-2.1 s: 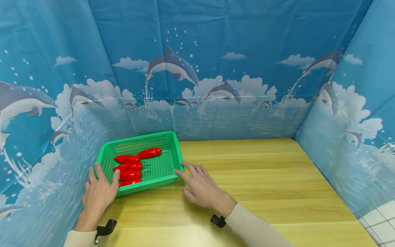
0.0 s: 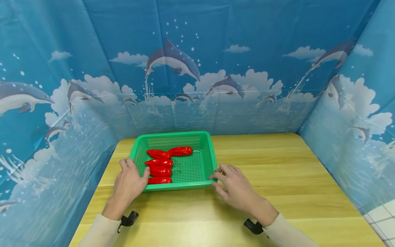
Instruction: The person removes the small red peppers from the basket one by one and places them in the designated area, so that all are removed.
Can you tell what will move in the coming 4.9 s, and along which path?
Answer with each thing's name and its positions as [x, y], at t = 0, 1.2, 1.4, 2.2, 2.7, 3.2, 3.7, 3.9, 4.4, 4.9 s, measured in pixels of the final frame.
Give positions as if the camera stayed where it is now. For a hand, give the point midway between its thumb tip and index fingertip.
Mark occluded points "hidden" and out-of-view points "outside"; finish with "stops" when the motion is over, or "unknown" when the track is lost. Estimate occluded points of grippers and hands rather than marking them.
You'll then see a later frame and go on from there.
green plastic basket: [173, 161] [206, 169] [209, 169] stops
small red pepper: [181, 152] [181, 152] [181, 152] [181, 152] [181, 152] [181, 152] [210, 161] stops
left hand: [146, 167] [175, 162] stops
right hand: [217, 183] [247, 180] [248, 179] [231, 157] [220, 154] [217, 157] [217, 162] stops

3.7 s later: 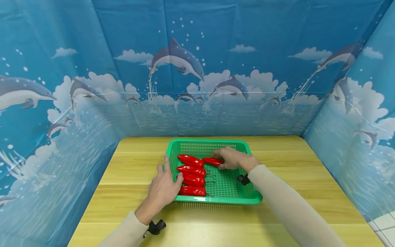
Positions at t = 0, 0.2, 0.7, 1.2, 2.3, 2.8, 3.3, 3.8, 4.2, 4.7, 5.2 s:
small red pepper: [214, 162] [214, 163] [214, 163] [214, 162] [234, 146] [251, 145] [259, 153] [262, 164] [263, 168] stops
right hand: [220, 163] [220, 164] [220, 164] [220, 163] [239, 145] [254, 145] [262, 152] [266, 163] stops

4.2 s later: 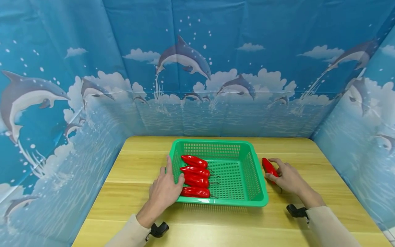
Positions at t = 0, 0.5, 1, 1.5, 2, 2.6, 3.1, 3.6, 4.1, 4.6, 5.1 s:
right hand: [273, 167] [273, 166] [273, 166] [275, 162] [275, 157] [269, 151] [264, 149] [253, 148] [240, 146] [228, 146] [219, 148]

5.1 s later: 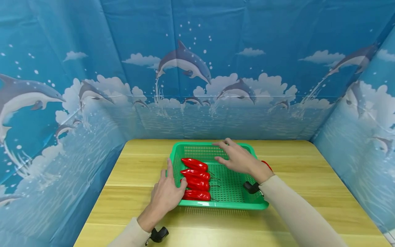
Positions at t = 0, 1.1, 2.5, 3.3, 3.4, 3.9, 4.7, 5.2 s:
small red pepper: [195, 165] [195, 165] [195, 165] [198, 163] [198, 162] [199, 160] [202, 160] [205, 158]
right hand: [219, 152] [205, 161] [202, 167] [206, 165] [206, 164] [207, 163] [210, 162] [213, 161]

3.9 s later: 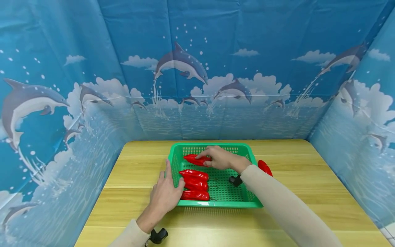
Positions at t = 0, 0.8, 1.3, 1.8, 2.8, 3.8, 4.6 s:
small red pepper: [197, 160] [200, 159] [203, 158] [208, 155] [222, 152] [235, 149] [246, 148]
right hand: [206, 162] [209, 161] [211, 160] [217, 158] [230, 156] [243, 152] [255, 152]

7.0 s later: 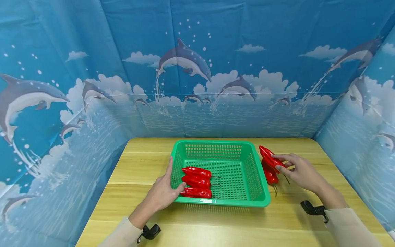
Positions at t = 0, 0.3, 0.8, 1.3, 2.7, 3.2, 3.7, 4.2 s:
small red pepper: [272, 159] [274, 160] [279, 162] [282, 165] [281, 172] stops
right hand: [279, 162] [282, 164] [287, 166] [289, 167] [289, 172] [289, 173] [289, 172] [290, 169]

